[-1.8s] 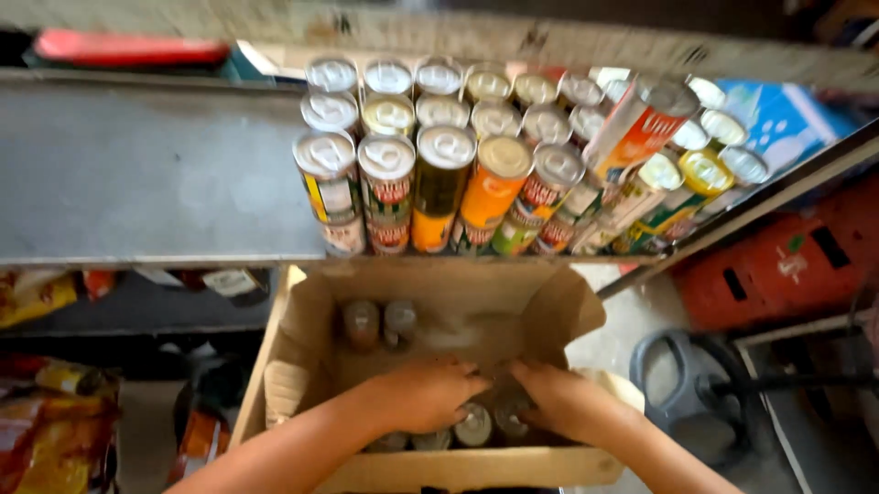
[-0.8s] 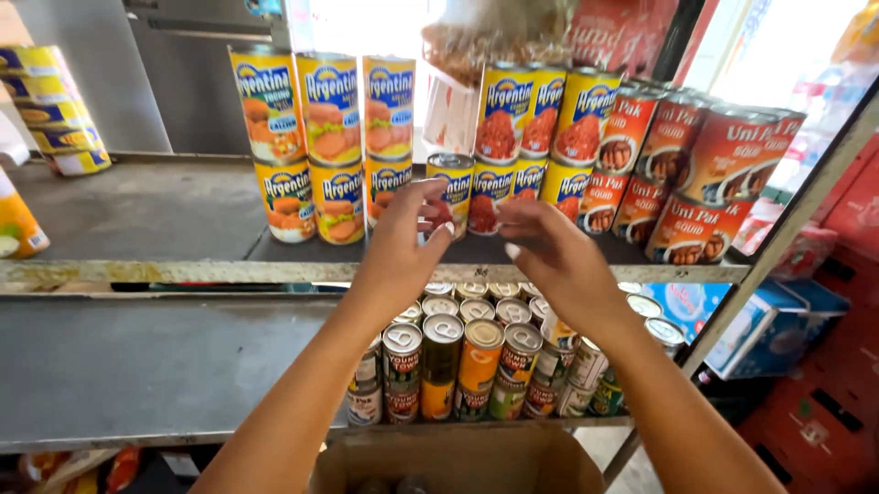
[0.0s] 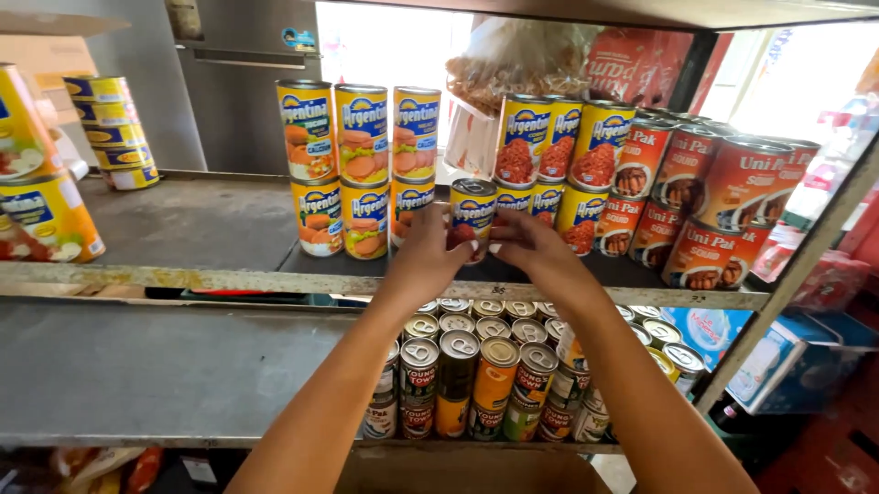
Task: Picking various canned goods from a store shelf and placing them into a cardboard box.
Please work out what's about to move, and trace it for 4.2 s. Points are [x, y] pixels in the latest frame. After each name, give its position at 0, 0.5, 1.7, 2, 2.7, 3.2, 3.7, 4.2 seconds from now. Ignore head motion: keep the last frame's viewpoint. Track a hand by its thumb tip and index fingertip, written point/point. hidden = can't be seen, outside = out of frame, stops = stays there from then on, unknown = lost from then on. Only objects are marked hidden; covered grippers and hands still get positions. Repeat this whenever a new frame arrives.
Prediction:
yellow Argentina corned beef can: [471, 220] [467, 226] [469, 425] [418, 464] outside outside outside outside
left hand: [472, 245]/[450, 211] [476, 241]/[450, 202] [484, 476]/[454, 400] outside/[412, 437] outside outside outside outside
right hand: [499, 251]/[492, 214] [492, 253]/[491, 219] [498, 460]/[493, 401] [452, 491]/[453, 442] outside outside outside outside

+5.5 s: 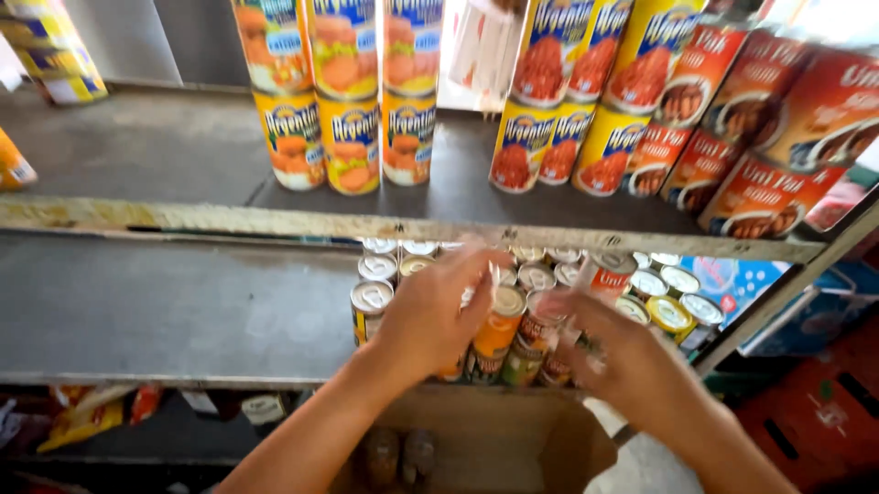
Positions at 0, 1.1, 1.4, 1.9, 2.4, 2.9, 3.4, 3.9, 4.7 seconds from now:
yellow Argentina corned beef can: [549, 49] [574, 34] [593, 66] [517, 297] [453, 426] [400, 481] hidden hidden outside
left hand: [492, 286]/[507, 270] [553, 84]/[532, 24] [558, 132]/[536, 48] [489, 342]/[489, 264] [433, 461]/[433, 403] outside/[379, 464] outside/[353, 434] outside/[362, 459] [417, 363]/[423, 333]
right hand: [554, 354]/[537, 318] [566, 103]/[585, 67] [604, 122]/[619, 93] [559, 301]/[563, 234] [461, 455]/[456, 386] outside/[398, 456] outside/[362, 450] outside/[360, 482] [483, 365]/[463, 337]

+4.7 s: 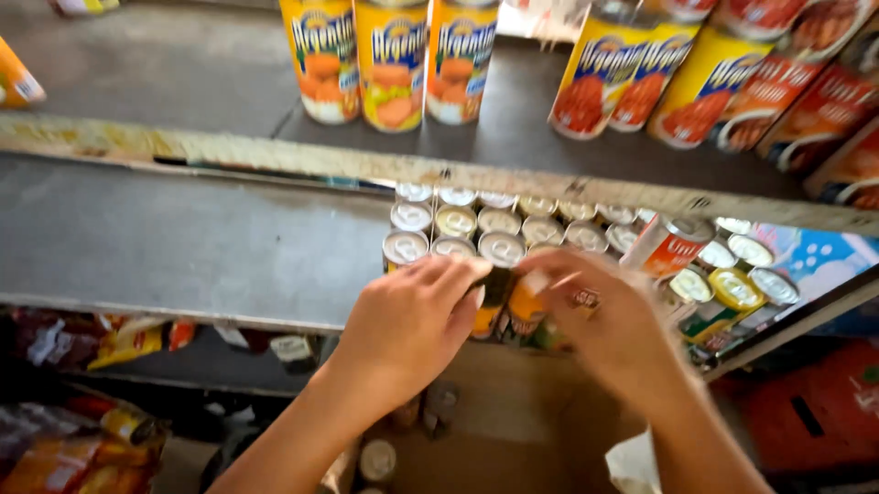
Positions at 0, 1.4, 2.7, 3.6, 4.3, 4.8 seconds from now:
yellow Argentina corned beef can: [595, 80] [665, 53] [448, 401] [430, 460] [438, 473] [438, 473]
left hand: [470, 302]/[478, 270] [639, 100]/[617, 9] [438, 429]/[427, 384] [412, 493]/[405, 458] [425, 461]/[419, 430] [457, 399]/[449, 364]
right hand: [538, 310]/[519, 278] [709, 105]/[723, 42] [449, 431]/[461, 378] [441, 473]/[435, 440] [446, 443]/[446, 423] [533, 359]/[517, 330]

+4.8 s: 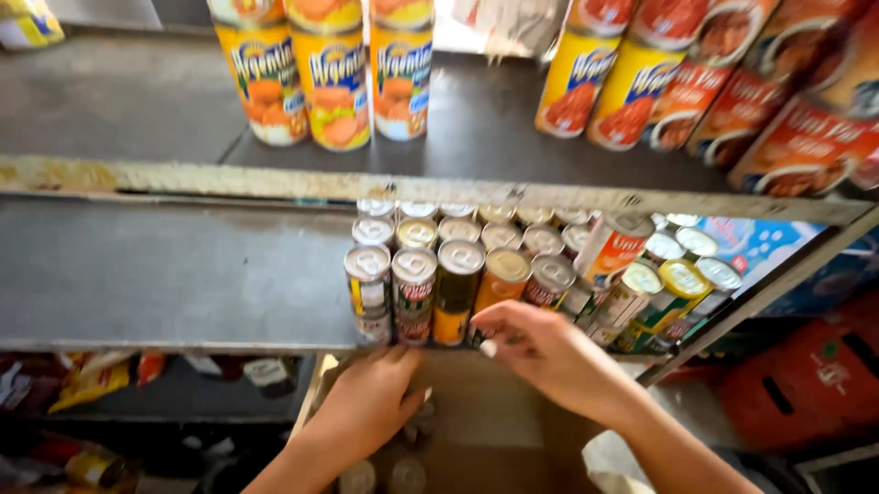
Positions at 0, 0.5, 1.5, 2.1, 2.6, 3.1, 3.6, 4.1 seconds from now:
yellow Argentina corned beef can: [669, 22] [669, 22] outside [690, 124] [528, 325] [468, 396] [459, 425] [448, 461]
left hand: [424, 399]/[415, 365] [609, 135]/[623, 90] [713, 59]/outside [679, 180]/[656, 61] [528, 371]/[499, 275] [468, 421]/[451, 354] outside/[428, 461] [414, 464]/[413, 461]
right hand: [492, 353]/[476, 326] [747, 22]/outside outside [710, 118]/[815, 76] [545, 330]/[570, 276] [471, 396]/[475, 350] [462, 449]/[459, 398] [458, 490]/[453, 435]

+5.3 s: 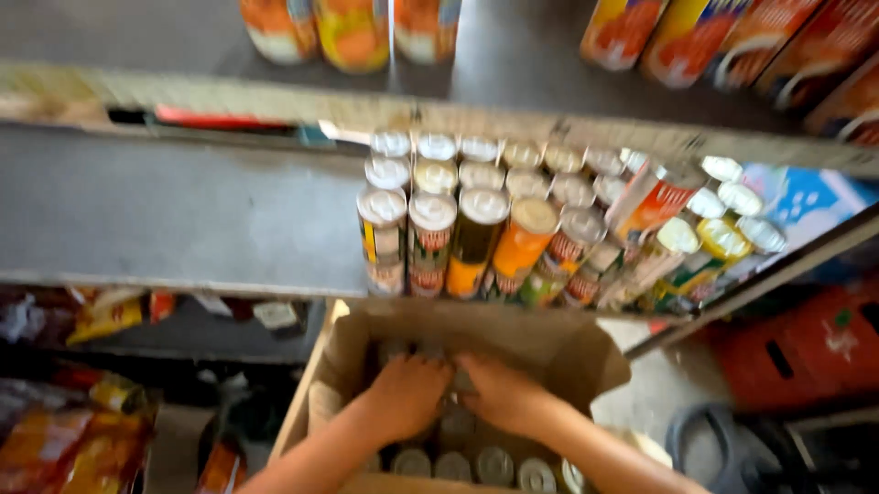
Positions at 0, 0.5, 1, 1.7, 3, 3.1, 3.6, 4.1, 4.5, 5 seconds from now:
yellow Argentina meat loaf can: outside outside outside outside [533, 318] [524, 332] [508, 380] [497, 412] [496, 416] [492, 424]
left hand: [439, 397]/[446, 367] [458, 227]/[464, 209] outside outside [528, 362]/[522, 285] [522, 370]/[517, 300] [456, 425]/[462, 399] [430, 426]/[452, 404] [444, 423]/[468, 402] [425, 441]/[436, 418]
right hand: [463, 400]/[458, 358] [507, 237]/[492, 187] outside outside [545, 338]/[540, 266] [532, 349]/[532, 287] [507, 407]/[510, 356] [502, 439]/[497, 389] [498, 433]/[494, 394] [492, 448]/[483, 410]

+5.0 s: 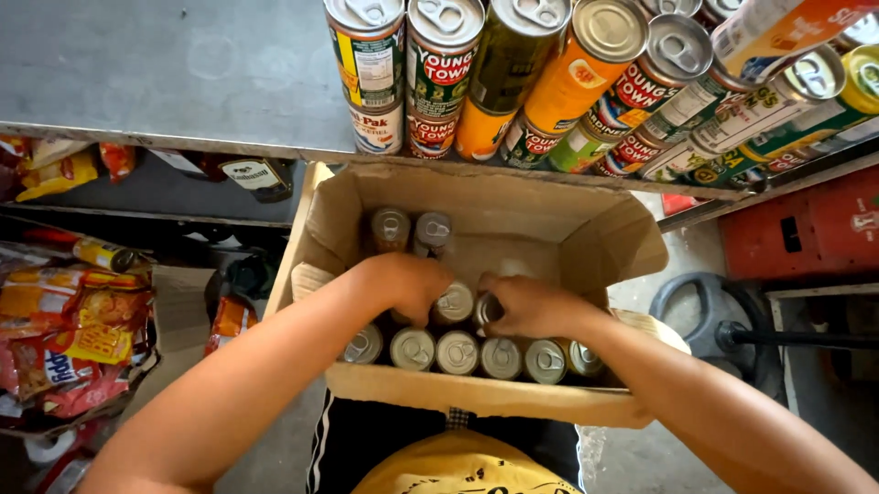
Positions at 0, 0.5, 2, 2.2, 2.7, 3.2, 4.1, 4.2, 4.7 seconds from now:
yellow Argentina can with orange meat slices pictured: hidden hidden outside outside outside outside [550, 274] [544, 284] [542, 319]
left hand: [416, 323]/[429, 300] [436, 289]/[440, 266] unknown
right hand: [487, 332]/[480, 294] [484, 301]/[489, 277] outside outside outside unknown

